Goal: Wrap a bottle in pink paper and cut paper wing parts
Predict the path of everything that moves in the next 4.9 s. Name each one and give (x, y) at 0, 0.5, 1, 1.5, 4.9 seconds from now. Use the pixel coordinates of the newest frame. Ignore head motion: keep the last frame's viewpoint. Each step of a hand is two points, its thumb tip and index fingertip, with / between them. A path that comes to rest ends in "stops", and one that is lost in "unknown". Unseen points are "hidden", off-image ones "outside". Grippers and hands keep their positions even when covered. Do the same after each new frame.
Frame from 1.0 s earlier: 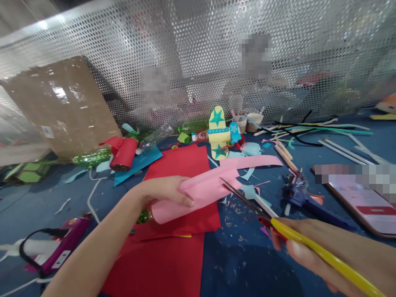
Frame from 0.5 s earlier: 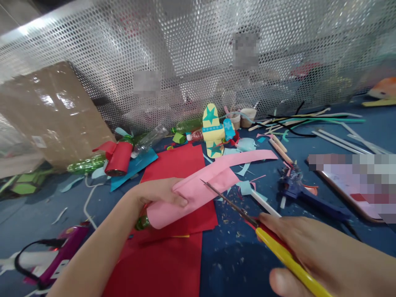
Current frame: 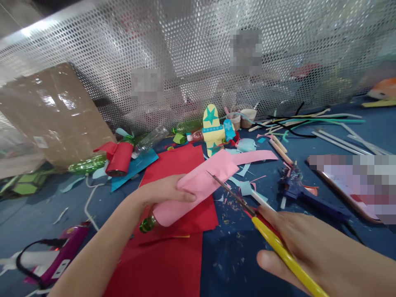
bottle wrapped in pink paper: (187, 191) (195, 194) (193, 192) (202, 184) (186, 182)
scissors with yellow and red handles: (260, 224) (253, 212) (254, 212) (253, 213) (258, 213)
left hand: (197, 202)/(203, 185) (210, 201)/(201, 178) (210, 199)/(198, 178) (211, 201)/(199, 181) (190, 180)/(198, 164)
right hand: (255, 253)/(256, 231) (247, 245)/(254, 202) (243, 240)/(252, 215) (247, 241)/(249, 229) (257, 211)/(248, 225)

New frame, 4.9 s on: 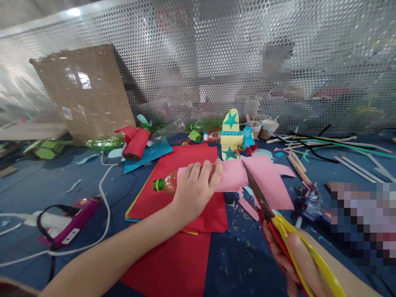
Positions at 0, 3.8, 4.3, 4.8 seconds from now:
bottle wrapped in pink paper: (204, 178) (220, 167) (218, 166) (219, 162)
scissors with yellow and red handles: (277, 224) hidden hidden (279, 216)
wide pink paper offcut: (269, 181) (275, 160) (273, 158) (266, 147)
left hand: (208, 177)/(219, 163) (219, 170)/(225, 151) (218, 170)/(223, 149) (218, 172)/(217, 147)

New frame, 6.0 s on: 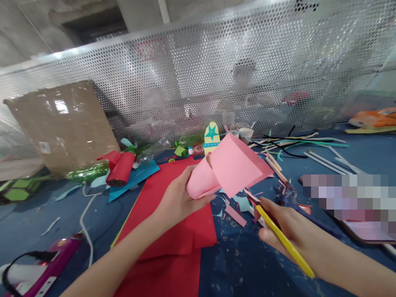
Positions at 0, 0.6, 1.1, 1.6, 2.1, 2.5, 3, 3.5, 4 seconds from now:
bottle wrapped in pink paper: (202, 179) (204, 179) (206, 183) (202, 187) (197, 192) (202, 201) (205, 198) (205, 198) (200, 199)
scissors with yellow and red handles: (265, 216) (265, 214) (265, 216) (265, 217) (265, 219) (273, 228) (273, 226) (272, 227) (270, 229)
wide pink paper offcut: (238, 165) (224, 145) (229, 149) (230, 153) (232, 157) (240, 172) (236, 173) (232, 171) (232, 175)
left hand: (212, 193)/(203, 169) (211, 197)/(203, 171) (214, 203)/(206, 174) unknown
right hand: (252, 226)/(258, 225) (259, 225)/(263, 226) (252, 228)/(256, 222) (251, 232)/(255, 222) (254, 239)/(256, 223) (275, 261)/(249, 236) (275, 258)/(251, 237) (275, 260)/(254, 236) (280, 264)/(272, 249)

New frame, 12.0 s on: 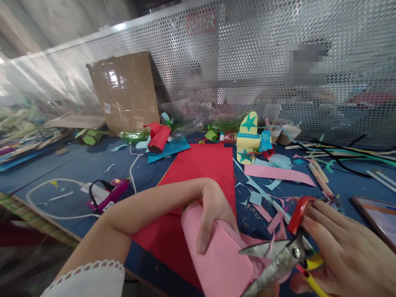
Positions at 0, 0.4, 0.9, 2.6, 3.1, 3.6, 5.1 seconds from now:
bottle wrapped in pink paper: (218, 252) (219, 255) (220, 258) (220, 180) (211, 158) (233, 163) (263, 190)
scissors with yellow and red handles: (296, 252) (293, 259) (295, 268) (303, 179) (307, 178) (276, 165) (262, 160)
wide pink paper offcut: (260, 252) (259, 250) (261, 254) (257, 199) (250, 193) stops
left hand: (186, 235)/(219, 272) (189, 242)/(221, 275) (190, 242)/(218, 272) (233, 198)/(231, 176) (226, 165)/(218, 144) (233, 185)/(242, 149) (237, 195)/(250, 171)
right hand: (295, 269)/(293, 226) (306, 285)/(293, 231) (311, 279)/(294, 241) (316, 189)/(315, 184) (309, 180)/(317, 173) (271, 166)/(274, 162) (288, 198)/(283, 179)

